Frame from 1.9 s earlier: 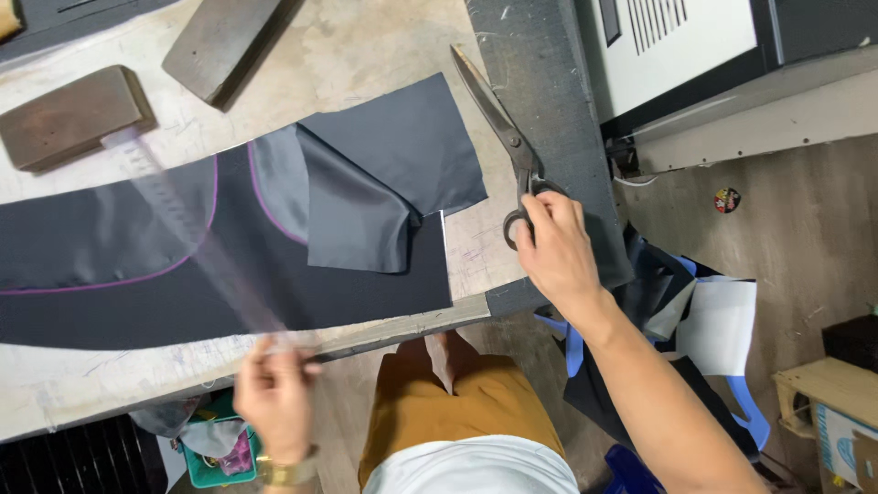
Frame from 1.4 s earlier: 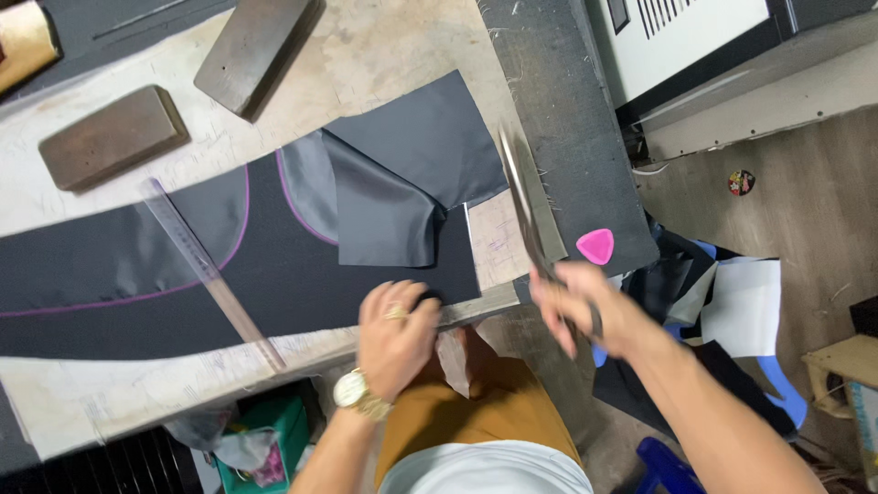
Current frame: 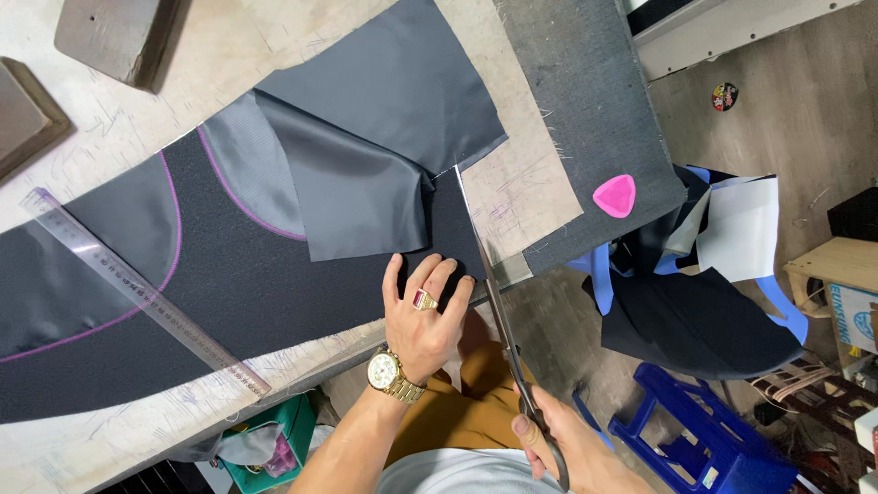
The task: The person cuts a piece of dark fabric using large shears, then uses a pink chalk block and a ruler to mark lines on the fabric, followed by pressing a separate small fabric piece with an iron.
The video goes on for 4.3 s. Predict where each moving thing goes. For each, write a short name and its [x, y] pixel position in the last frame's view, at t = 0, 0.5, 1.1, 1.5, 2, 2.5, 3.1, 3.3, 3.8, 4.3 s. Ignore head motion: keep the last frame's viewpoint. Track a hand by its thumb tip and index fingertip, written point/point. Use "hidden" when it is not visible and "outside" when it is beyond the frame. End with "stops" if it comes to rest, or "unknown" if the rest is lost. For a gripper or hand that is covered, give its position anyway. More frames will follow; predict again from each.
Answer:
large tailor's shears: [509, 343] [509, 343] [507, 340] [506, 340] [507, 339] [505, 337] [500, 318] [498, 318] [501, 316] [496, 305]
right hand: [510, 422]/[515, 424] [514, 424]/[522, 432] [506, 413]/[504, 389] [504, 415]/[503, 394] [501, 414]/[506, 416] [501, 413]/[500, 409] [497, 392]/[497, 380] [492, 392]/[495, 383] [497, 394]/[499, 390] [487, 371]/[492, 370]

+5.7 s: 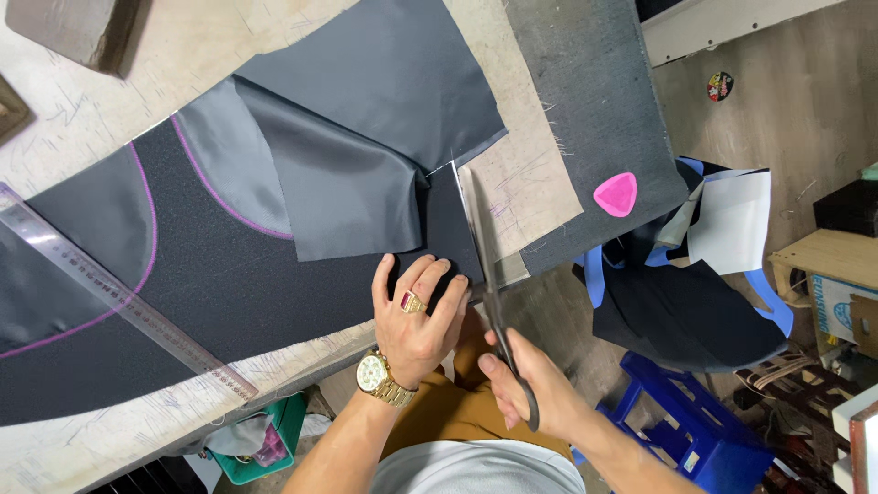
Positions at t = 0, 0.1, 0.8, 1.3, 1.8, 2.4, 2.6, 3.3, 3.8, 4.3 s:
large tailor's shears: [490, 291] [524, 304] [547, 353] [552, 355] [535, 367] [514, 348] [510, 345] [504, 343] [504, 342] [499, 327]
left hand: [460, 283]/[462, 280] [465, 293]/[460, 285] [447, 309]/[455, 309] [425, 268]/[424, 265] [459, 288]/[457, 277] [456, 281]/[476, 280] stops
right hand: [479, 355]/[481, 352] [502, 368]/[500, 361] [558, 412]/[539, 396] [581, 427]/[556, 399] [570, 433]/[538, 418] [512, 409]/[500, 399] [506, 408]/[496, 399] [501, 414]/[494, 401] [500, 407]/[499, 410] [493, 388]/[489, 364]

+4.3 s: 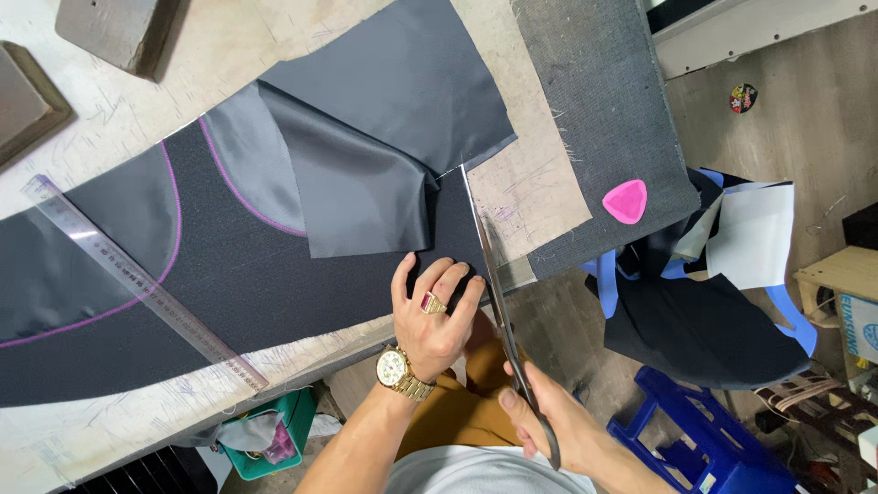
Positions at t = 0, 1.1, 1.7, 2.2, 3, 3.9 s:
large tailor's shears: [506, 329] [496, 299] [495, 290] [491, 282] [492, 282] [617, 78]
left hand: [460, 282]/[479, 282] [459, 288]/[479, 283] [462, 289]/[480, 281] [461, 290]/[478, 282] [461, 287]/[479, 280] [473, 374]/[478, 365]
right hand: [498, 390]/[495, 367] [486, 364]/[488, 355] [482, 355]/[490, 355] [478, 345]/[484, 347] [479, 346]/[488, 349] [602, 171]/[664, 170]

